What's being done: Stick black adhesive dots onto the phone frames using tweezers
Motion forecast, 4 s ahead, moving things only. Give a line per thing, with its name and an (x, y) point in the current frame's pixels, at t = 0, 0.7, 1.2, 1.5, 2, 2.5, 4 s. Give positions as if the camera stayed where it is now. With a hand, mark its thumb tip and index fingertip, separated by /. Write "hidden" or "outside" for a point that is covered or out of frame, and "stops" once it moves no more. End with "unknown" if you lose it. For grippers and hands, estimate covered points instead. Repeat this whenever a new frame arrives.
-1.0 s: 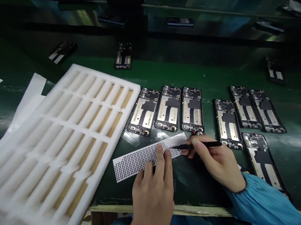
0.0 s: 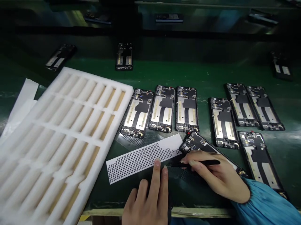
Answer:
black tweezers: (194, 164) (196, 163) (217, 197) (218, 197) (220, 188) (192, 150) (219, 143)
stack of black plastic covers: hidden (148, 209) (162, 205) (164, 204) (162, 201) hidden hidden
left hand: (152, 189)/(164, 168) (158, 190)/(153, 171) (179, 216)/(176, 195) (183, 211)/(179, 190) (170, 199)/(172, 179) (141, 190)/(160, 157) (178, 178)/(184, 158)
right hand: (191, 161)/(184, 164) (195, 159)/(188, 166) (218, 190)/(202, 194) (217, 191)/(203, 198) (221, 178)/(205, 178) (187, 148)/(179, 149) (212, 140)/(198, 136)

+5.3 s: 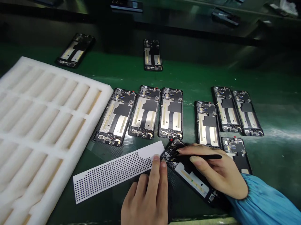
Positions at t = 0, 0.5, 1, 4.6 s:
black tweezers: (195, 157) (287, 161) (283, 178) (163, 213)
black phone frame: (191, 171) (191, 171) hidden (289, 72)
right hand: (190, 157)/(179, 152) (297, 137)/(256, 121) (262, 168)/(239, 157) (164, 202)/(151, 208)

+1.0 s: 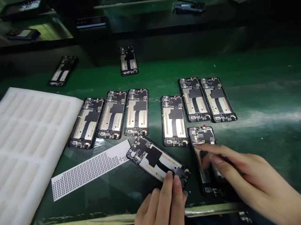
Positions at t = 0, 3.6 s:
black tweezers: (226, 162) (113, 204)
right hand: (211, 155)/(193, 146) (112, 194)/(108, 201)

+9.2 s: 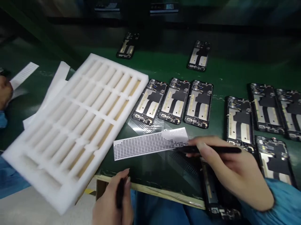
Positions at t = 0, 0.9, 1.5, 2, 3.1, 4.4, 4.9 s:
black tweezers: (207, 149) (188, 134) (190, 135) (191, 138) (189, 136) (240, 153) outside
black phone frame: (217, 184) (217, 184) (217, 184) (217, 184) (217, 184) (217, 184) (209, 177)
right hand: (196, 147)/(187, 149) (185, 131)/(179, 135) (186, 134)/(178, 134) (186, 139)/(175, 135) (185, 134)/(174, 135) (227, 150)/(218, 146) outside

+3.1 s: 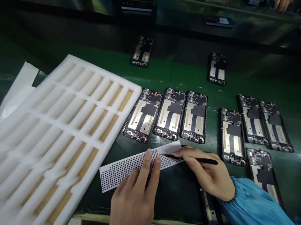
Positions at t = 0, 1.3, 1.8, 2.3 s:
black tweezers: (190, 159) (240, 174) outside hidden
black phone frame: (209, 194) (209, 194) (204, 189) (200, 186)
right hand: (186, 155)/(173, 156) (226, 168)/(218, 165) outside outside

